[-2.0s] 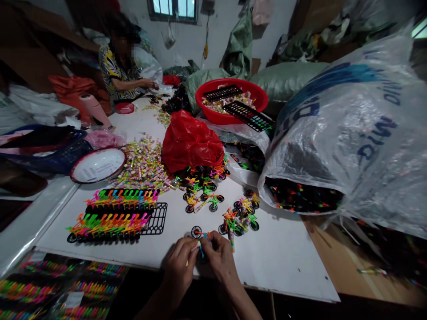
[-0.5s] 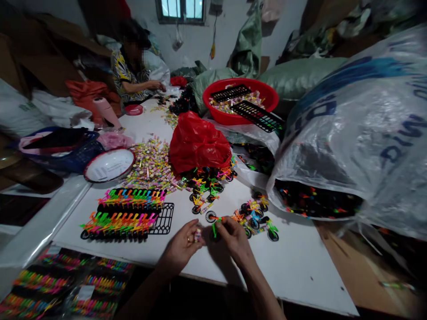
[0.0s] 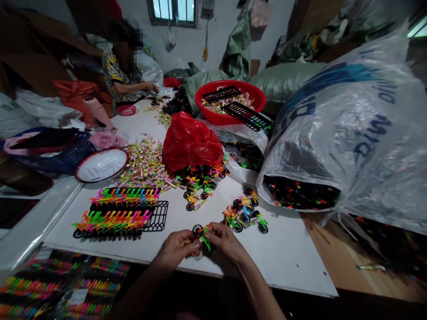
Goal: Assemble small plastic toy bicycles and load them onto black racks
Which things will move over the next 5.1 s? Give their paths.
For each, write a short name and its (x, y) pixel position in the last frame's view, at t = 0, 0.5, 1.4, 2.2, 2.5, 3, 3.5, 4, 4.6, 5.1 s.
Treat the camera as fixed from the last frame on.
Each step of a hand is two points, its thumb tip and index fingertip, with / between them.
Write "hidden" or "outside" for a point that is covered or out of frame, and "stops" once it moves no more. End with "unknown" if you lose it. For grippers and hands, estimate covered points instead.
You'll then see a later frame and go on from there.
black plastic rack of toy bicycles: (123, 216) (123, 216) (149, 223) (149, 228) (151, 232) stops
green toy bicycle: (203, 238) (197, 226) (201, 228) (187, 225) (188, 224) (182, 226) (176, 241) hidden hidden hidden
green and orange toy bicycle: (232, 220) (232, 220) (232, 220) (232, 220) (232, 220) (232, 220) (222, 225) (195, 218) (190, 209) (191, 211)
left hand: (201, 242)/(201, 242) (197, 231)/(196, 232) (135, 206)/(129, 196) (189, 236)/(187, 225) (191, 234)/(190, 225) (183, 238)/(186, 234) (174, 257)/(184, 252) (183, 226)/(187, 221) (192, 221)/(195, 216) (193, 221)/(197, 219)
right hand: (203, 232)/(206, 238) (205, 231)/(207, 227) (190, 236)/(190, 237) (188, 237)/(184, 234) (187, 235)/(184, 234) (184, 236)/(181, 236) (225, 229)/(228, 235) (192, 227)/(189, 225) (191, 224)/(185, 220) (192, 225)/(188, 224)

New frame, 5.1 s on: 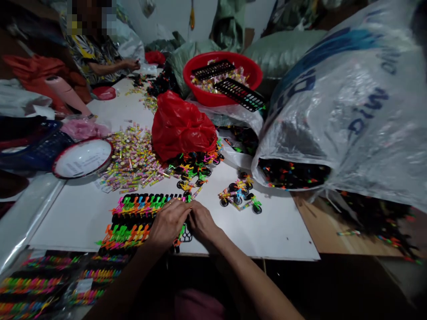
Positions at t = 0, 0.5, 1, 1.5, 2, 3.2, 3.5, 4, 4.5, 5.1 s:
blue toy bicycle: (238, 197) (238, 197) (230, 201) (221, 205) (214, 209) (186, 235) stops
orange toy bicycle: (227, 196) (227, 196) (227, 196) (227, 196) (227, 196) (227, 196) (220, 199) (198, 209) (191, 198) (184, 203)
yellow and pink toy bicycle: (240, 187) (240, 187) (240, 187) (240, 187) (240, 187) (240, 187) (240, 187) (240, 187) (244, 182) (196, 226)
left hand: (190, 209)/(195, 206) (190, 211)/(192, 209) (188, 210)/(191, 209) (188, 209)/(190, 208) (183, 205)/(187, 206) (183, 239)/(188, 233) (185, 212)/(191, 212) (195, 216)/(198, 209) (190, 213)/(193, 213) (184, 223)/(190, 218)
right hand: (190, 212)/(186, 211) (189, 213)/(185, 211) (235, 205)/(227, 201) (235, 196)/(231, 192) (214, 214)/(216, 216) (218, 214)/(217, 211) (223, 201)/(224, 203) (195, 216)/(190, 214) (231, 194)/(230, 188) (200, 229)/(199, 228)

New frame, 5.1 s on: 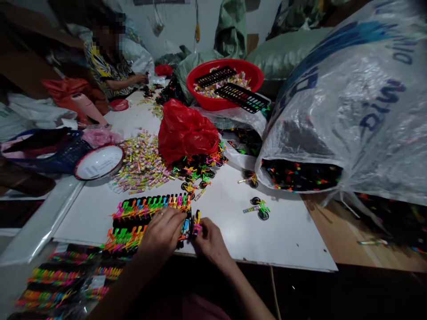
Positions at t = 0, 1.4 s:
black plastic rack of toy bicycles: (151, 224) (141, 229)
left hand: (184, 221)/(191, 217) (168, 256)/(175, 247)
right hand: (202, 229)/(201, 228) (178, 207)/(179, 204)

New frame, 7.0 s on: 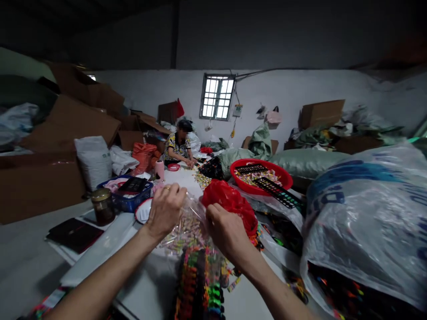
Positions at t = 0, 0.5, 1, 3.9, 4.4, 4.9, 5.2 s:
black plastic rack of toy bicycles: (200, 286) (200, 286) (200, 286) hidden hidden (188, 292) (186, 299)
clear plastic packaging bag: (187, 227) (198, 211) (206, 219) hidden hidden (186, 301) (184, 303)
left hand: (185, 198)/(189, 193) (179, 184)/(182, 184) (188, 230)/(186, 236) outside (152, 236)/(154, 239) outside outside
right hand: (210, 217)/(205, 218) (224, 192)/(223, 192) (215, 240)/(221, 250) unknown

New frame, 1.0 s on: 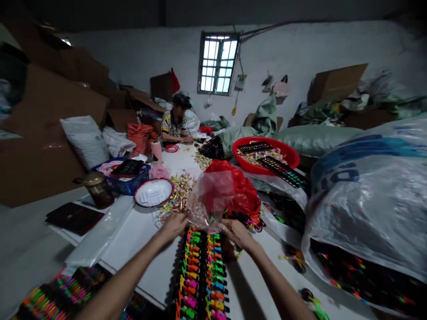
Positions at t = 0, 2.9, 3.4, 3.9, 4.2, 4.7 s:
black plastic rack of toy bicycles: (203, 276) hidden hidden (191, 289) (189, 296) (178, 307)
clear plastic packaging bag: (209, 203) hidden hidden (190, 283) (188, 285) (183, 299)
white paper label: hidden hidden hidden outside (180, 307) (176, 281)
left hand: (189, 213)/(188, 219) (153, 319)/(162, 304) (154, 219)/(156, 222) outside (169, 314)/(173, 319) outside/(157, 291)

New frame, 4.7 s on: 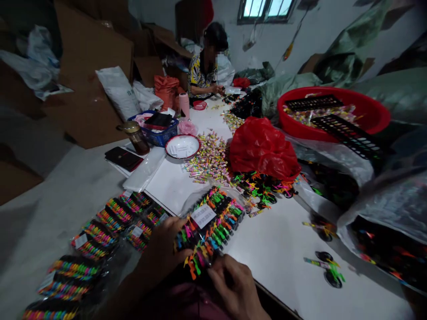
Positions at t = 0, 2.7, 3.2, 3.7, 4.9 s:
right hand: (209, 269)/(213, 278) (170, 232)/(167, 221) (165, 236)/(168, 221) (282, 197)/(288, 191) (260, 159)/(260, 154)

